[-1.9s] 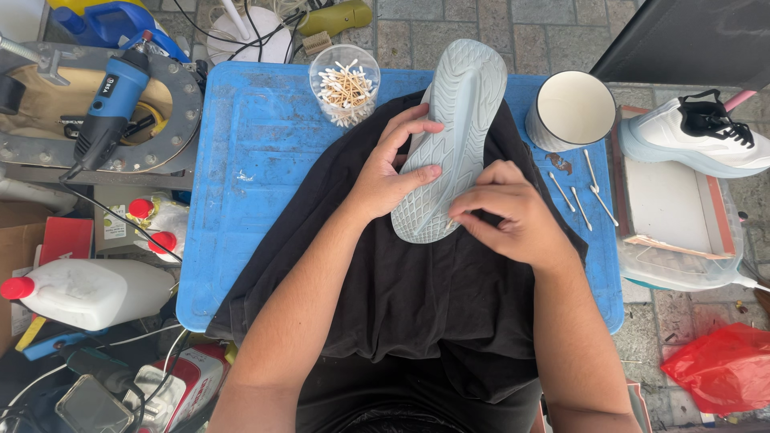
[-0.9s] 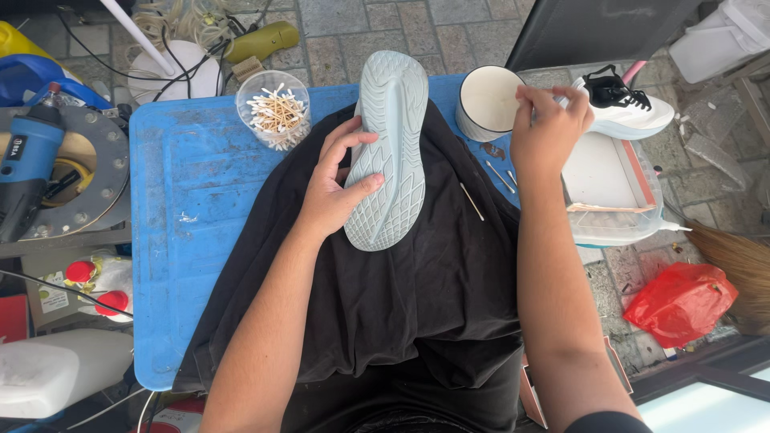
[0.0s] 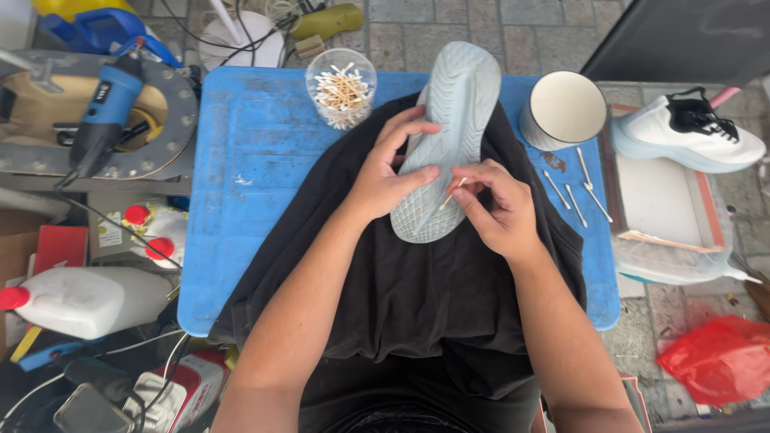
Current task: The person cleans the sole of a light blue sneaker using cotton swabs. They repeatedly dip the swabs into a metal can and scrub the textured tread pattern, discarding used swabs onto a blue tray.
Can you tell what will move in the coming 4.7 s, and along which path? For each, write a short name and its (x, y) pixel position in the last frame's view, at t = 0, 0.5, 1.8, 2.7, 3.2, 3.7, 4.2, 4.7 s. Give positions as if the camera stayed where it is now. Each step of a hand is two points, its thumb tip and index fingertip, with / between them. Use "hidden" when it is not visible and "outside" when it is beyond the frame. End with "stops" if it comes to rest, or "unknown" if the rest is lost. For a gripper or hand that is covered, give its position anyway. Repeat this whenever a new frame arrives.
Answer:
wooden cotton swab: (452, 194) (445, 197) (512, 157) (579, 112) (578, 114) (565, 92) (455, 150) (570, 112)
left hand: (438, 173)/(436, 131) (436, 173)/(435, 131) (411, 141)/(435, 132) (428, 152)/(426, 126) (462, 186)/(414, 118) (431, 203)/(420, 132) (422, 202)/(426, 141) (417, 198)/(427, 148)
right hand: (456, 189)/(456, 168) (450, 193)/(446, 180) (524, 158)/(532, 150) (579, 126)/(585, 126) (580, 134)/(579, 134) (568, 110)/(573, 121) (461, 153)/(474, 152) (576, 102)/(588, 106)

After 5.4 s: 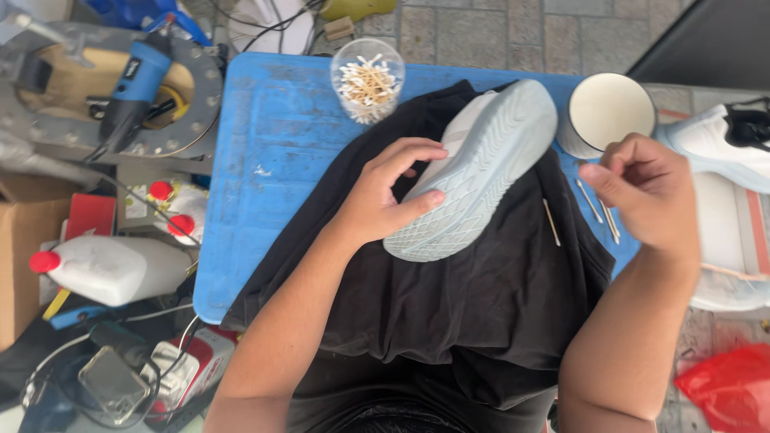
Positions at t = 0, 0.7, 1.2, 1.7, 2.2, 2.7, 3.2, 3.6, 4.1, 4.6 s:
light blue-soled sneaker: (475, 172) (461, 168) (452, 166) (449, 159) (452, 159) (453, 159) (466, 156) (466, 156) (474, 165) (459, 164)
bunch of cotton swabs: hidden hidden hidden (370, 46) (358, 37) (349, 44) (506, 174) (503, 187) (504, 203) (504, 203)
wooden cotton swab: hidden hidden hidden hidden hidden hidden hidden hidden (510, 176) (561, 147)
left hand: (441, 196)/(444, 152) (358, 37)/(360, 34) (350, 63)/(352, 60) (382, 52)/(367, 40) (369, 35)/(354, 33) (344, 21)/(335, 18) (516, 153)/(509, 144) (527, 182)/(519, 168) (465, 166)/(483, 149) (439, 168)/(451, 134)
right hand: (589, 172)/(616, 192) (516, 148)/(522, 164) (513, 153)/(518, 164) (513, 157)/(520, 148) (516, 157)/(522, 146) (539, 148)/(526, 136) (590, 123)/(527, 136) (513, 190)/(513, 177) (530, 188)/(531, 185) (564, 157)/(573, 157)

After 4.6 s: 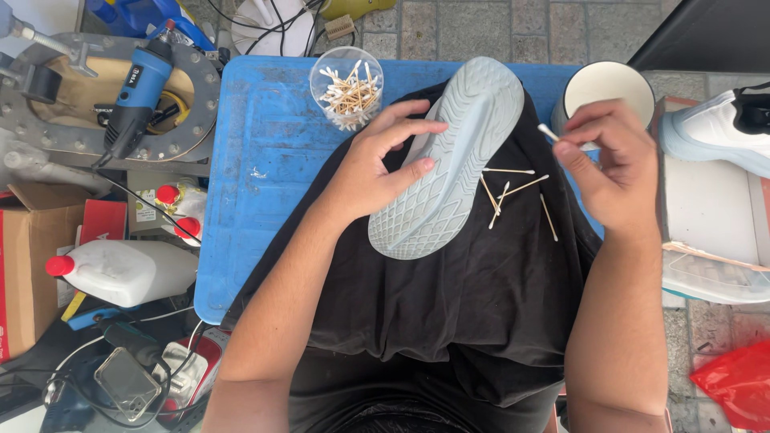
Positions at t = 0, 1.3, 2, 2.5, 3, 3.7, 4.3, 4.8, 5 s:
wooden cotton swab: (556, 138) (645, 101) (656, 93) (714, 98) (635, 108) (645, 100) (663, 96) (643, 101) (627, 106)
left hand: (432, 164)/(442, 129) (440, 201)/(445, 133) (430, 181)/(441, 139) (424, 181)/(433, 138) (429, 178)/(439, 136) stops
right hand: (559, 149)/(568, 148) (629, 101)/(642, 106) (671, 105)/(686, 130) (696, 106)/(698, 96) (663, 94)/(671, 99) (671, 97)/(674, 108) (664, 111)/(698, 95) (635, 104)/(639, 108) (619, 108)/(627, 111)

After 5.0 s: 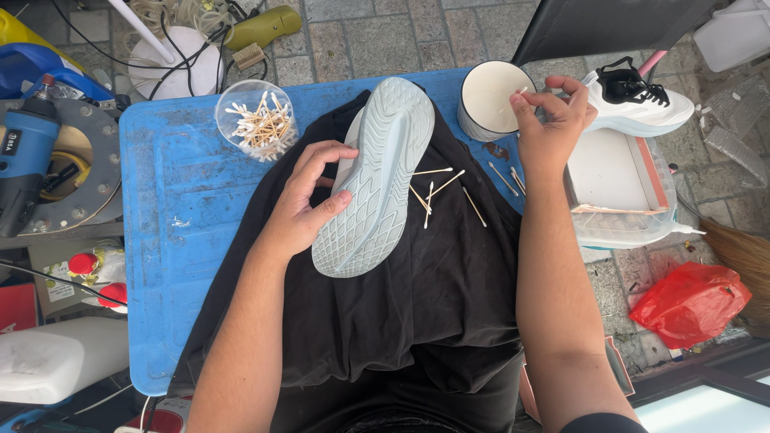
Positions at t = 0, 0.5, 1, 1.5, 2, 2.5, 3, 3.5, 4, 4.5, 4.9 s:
wooden cotton swab: (517, 95) (518, 94) (477, 115) (393, 171) (384, 183) (381, 189) (383, 203) (384, 207) (383, 187) (377, 206) (376, 213)
right hand: (511, 99)/(519, 99) (513, 102)/(518, 104) (476, 120)/(482, 121) (382, 179)/(388, 170) (370, 187)/(373, 184) (370, 194)/(370, 191) (367, 207)/(374, 204) (368, 217)/(376, 213) (365, 196)/(372, 189) (364, 215)/(361, 208) (360, 228)/(359, 222)

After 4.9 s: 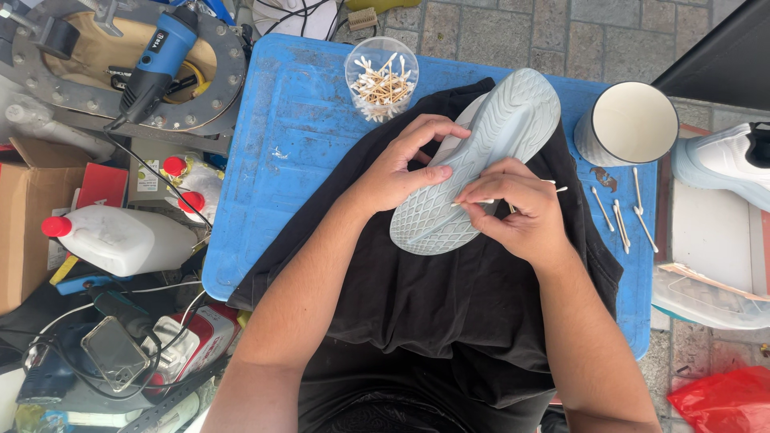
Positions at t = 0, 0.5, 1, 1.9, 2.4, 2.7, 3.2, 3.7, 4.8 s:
wooden cotton swab: (473, 202) (466, 210) (473, 208) (641, 143) (627, 168) (619, 182) (607, 204) stops
wooden cotton swab: (543, 179) (543, 179) (543, 179) (543, 179) (542, 180) (557, 164) (656, 129) (636, 128) (494, 153)
left hand: (453, 177)/(466, 135) (453, 176)/(466, 135) (453, 177)/(466, 136) (459, 177)/(475, 140) (461, 178)/(476, 139) (460, 178)/(477, 138) (460, 177)/(476, 139) (438, 189)/(471, 138) (435, 195)/(467, 139)
right hand: (461, 210)/(465, 204) (459, 215)/(460, 206) (460, 217)/(460, 206) (637, 151)/(629, 137) (551, 193)/(554, 179) (573, 174)/(580, 168) (662, 146)/(662, 136) (660, 144)/(651, 136) (495, 151)/(507, 147)

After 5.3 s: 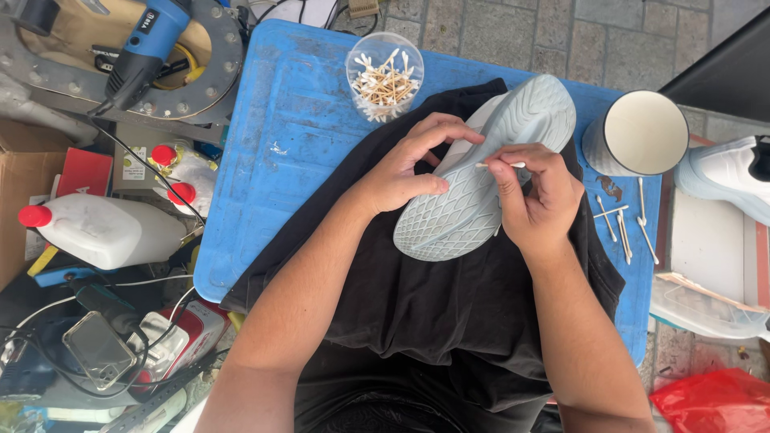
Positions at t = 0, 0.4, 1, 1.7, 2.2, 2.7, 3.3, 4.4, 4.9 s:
wooden cotton swab: (500, 165) (506, 160) (492, 171) (494, 174) (478, 195) (477, 193) (480, 192) (468, 212) (466, 218)
right hand: (491, 163)/(509, 161) (499, 158)/(514, 155) (482, 170)/(498, 165) (480, 173)/(492, 169) (469, 192)/(476, 186) (469, 199)/(473, 189) (470, 197)/(473, 189) (459, 218)/(462, 205) (458, 226)/(457, 215)

